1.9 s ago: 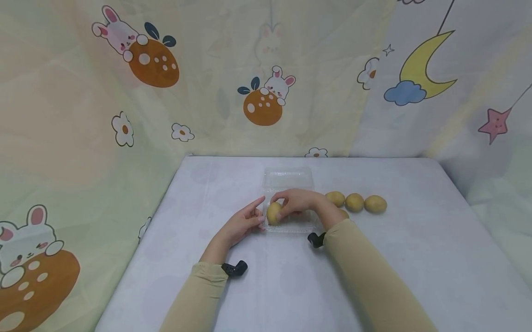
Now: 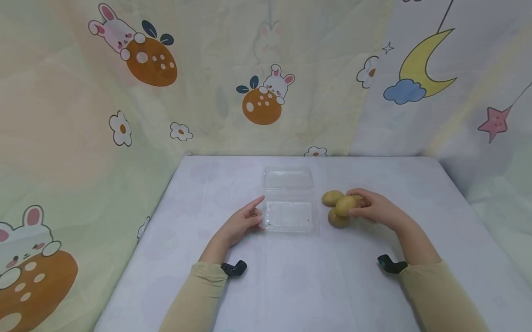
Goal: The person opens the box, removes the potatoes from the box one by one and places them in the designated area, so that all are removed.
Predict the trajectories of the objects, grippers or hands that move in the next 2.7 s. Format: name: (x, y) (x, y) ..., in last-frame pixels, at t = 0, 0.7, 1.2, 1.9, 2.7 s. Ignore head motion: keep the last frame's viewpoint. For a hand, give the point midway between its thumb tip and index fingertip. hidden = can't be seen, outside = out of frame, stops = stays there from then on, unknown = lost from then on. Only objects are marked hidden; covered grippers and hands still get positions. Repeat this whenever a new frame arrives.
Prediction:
yellow potato: (347, 207) (362, 218) stops
right hand: (350, 205) (366, 217) (364, 219) (363, 216) (367, 212)

